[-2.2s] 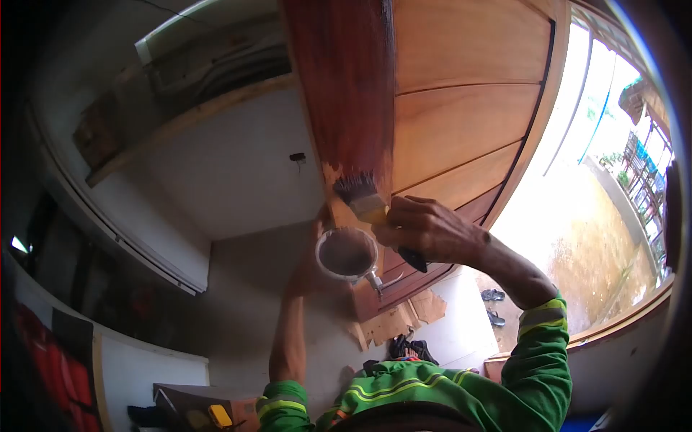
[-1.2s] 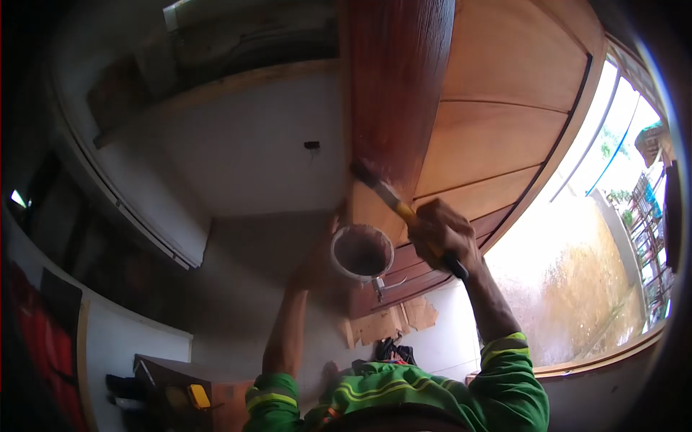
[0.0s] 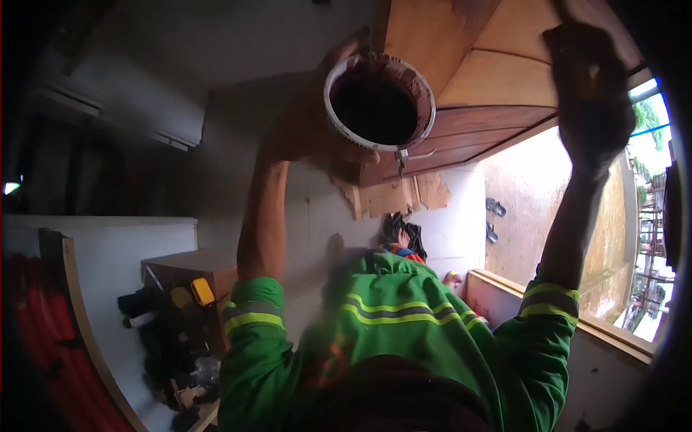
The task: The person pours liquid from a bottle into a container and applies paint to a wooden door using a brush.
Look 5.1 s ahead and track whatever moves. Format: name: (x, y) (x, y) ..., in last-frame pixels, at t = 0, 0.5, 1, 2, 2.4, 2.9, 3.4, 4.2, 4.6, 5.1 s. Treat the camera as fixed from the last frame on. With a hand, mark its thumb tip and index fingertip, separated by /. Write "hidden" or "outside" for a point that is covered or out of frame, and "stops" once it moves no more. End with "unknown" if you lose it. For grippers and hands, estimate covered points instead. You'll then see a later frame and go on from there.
paintbrush with yellow and black handle: (578, 49) (511, 137) (500, 171) (462, 156) (461, 157) (492, 169) (516, 164) (512, 148) (497, 127) (510, 65)
white plastic paint cup: (378, 104) (365, 136) (386, 148) (420, 155) (427, 161) (443, 166) (447, 156) (432, 136) (393, 117) (384, 116)
left hand: (366, 176)/(357, 47) (368, 191)/(349, 72) (390, 189)/(374, 118) (430, 189)/(419, 127) (442, 191)/(440, 150) (448, 201)/(445, 140) (460, 199)/(451, 127) (451, 177)/(439, 115) (408, 155)/(384, 80) (381, 162)/(389, 94)
right hand: (519, 71)/(532, 49) (556, 177)/(529, 142) (540, 207)/(512, 170) (468, 143)/(481, 148) (464, 140)/(472, 145) (502, 171)/(503, 169) (565, 165)/(524, 155) (549, 154)/(530, 147) (538, 140)/(510, 124) (525, 83)/(521, 77)

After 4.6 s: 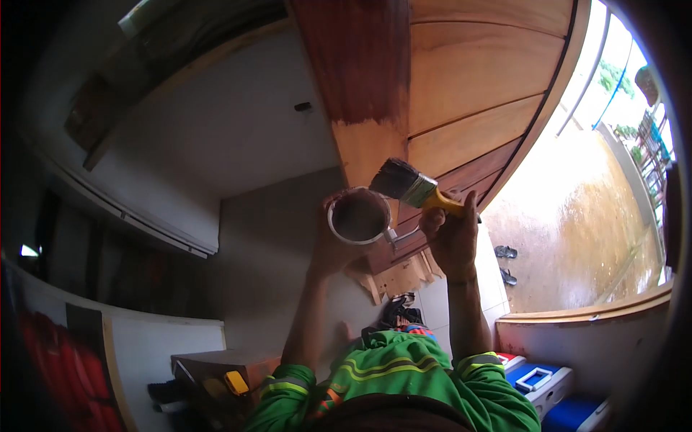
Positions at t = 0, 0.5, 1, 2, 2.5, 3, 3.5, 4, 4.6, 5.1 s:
paintbrush with yellow and black handle: (435, 199) (417, 153) (411, 219) (430, 110) (445, 197) (394, 195) (373, 192) (377, 214) (402, 166) (440, 0)
white plastic paint cup: (359, 217) (354, 217) (349, 218) (348, 215) (333, 222) (324, 208) (303, 208) (302, 245) (307, 260) (310, 260)
left hand: (377, 242)/(346, 190) (358, 253)/(355, 199) (359, 248)/(354, 201) (355, 250)/(351, 199) (343, 257)/(329, 191) (336, 248)/(327, 171) (316, 249)/(301, 168) (317, 281)/(290, 204) (323, 296)/(296, 221) (323, 295)/(302, 220)
right hand: (473, 193)/(443, 192) (430, 162)/(429, 157) (416, 227)/(417, 219) (439, 112)/(442, 109) (459, 216)/(457, 198) (414, 210)/(398, 200) (394, 203)/(378, 192) (400, 231)/(390, 219) (419, 194)/(412, 176) (422, 32)/(413, 12)

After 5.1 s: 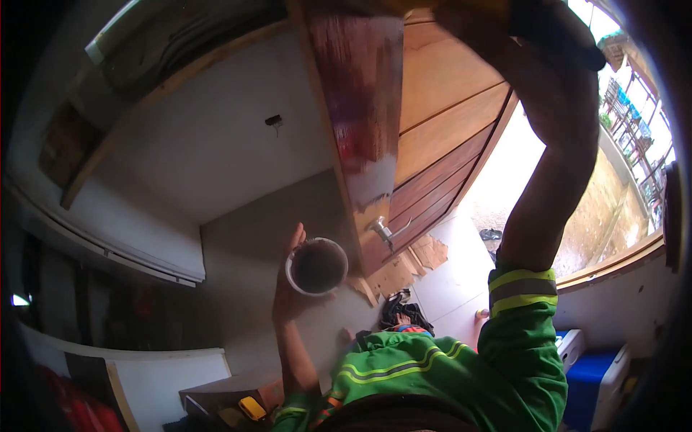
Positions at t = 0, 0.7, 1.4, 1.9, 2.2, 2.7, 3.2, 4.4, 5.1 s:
paintbrush with yellow and black handle: (454, 6) (421, 170) (406, 216) (406, 218) (415, 199) (431, 158) (491, 215) (469, 290) (472, 302)
white plastic paint cup: (317, 267) (331, 269) (351, 261) (347, 270) (352, 267) (355, 269) (413, 268) (417, 266) (433, 285)
left hand: (338, 300)/(301, 229) (346, 302)/(309, 230) (357, 301)/(330, 237) (357, 309)/(328, 244) (360, 307)/(332, 241) (366, 306)/(341, 252) (411, 296)/(405, 258) (420, 276)/(418, 264) (431, 294)/(431, 278)

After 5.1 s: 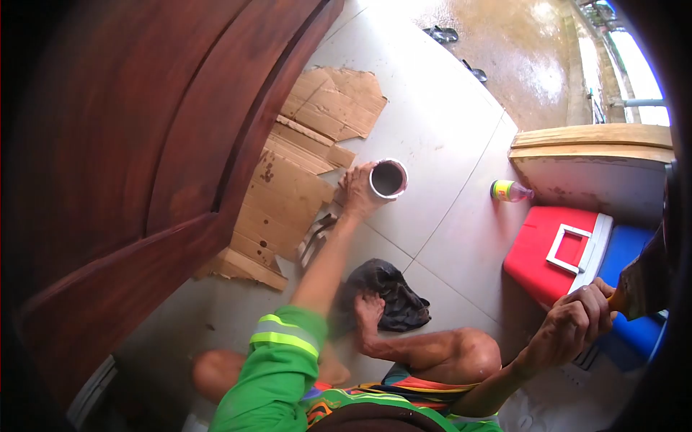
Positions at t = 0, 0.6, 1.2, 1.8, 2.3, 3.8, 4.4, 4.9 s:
white plastic paint cup: (387, 179) (401, 420) hidden hidden hidden hidden hidden hidden
left hand: (393, 198)/(374, 162) (221, 353)/(182, 345) unknown

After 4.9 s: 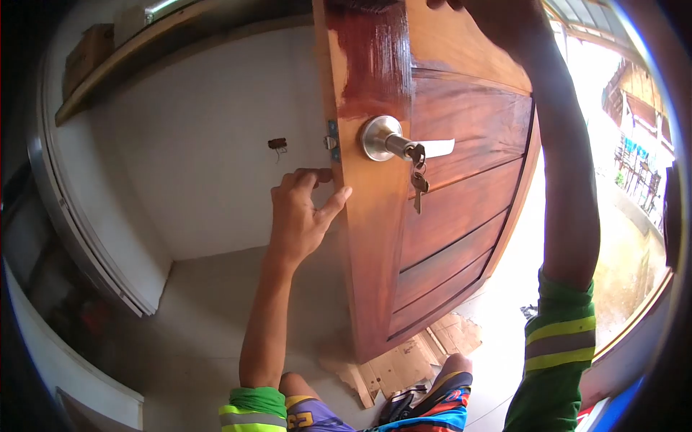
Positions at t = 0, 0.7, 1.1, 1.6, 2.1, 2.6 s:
paintbrush with yellow and black handle: (418, 21) (367, 46) (369, 61) (359, 136) (372, 136) (374, 117)
left hand: (348, 191)/(330, 180) (347, 190)/(332, 181) (346, 190)/(332, 181) (348, 198)/(333, 180) (343, 197)/(334, 182) (341, 207)/(330, 183)
right hand: outside (381, 47)/(383, 57) (376, 73)/(382, 76) (363, 157)/(369, 149) (393, 147)/(388, 138) (349, 135)/(370, 140)

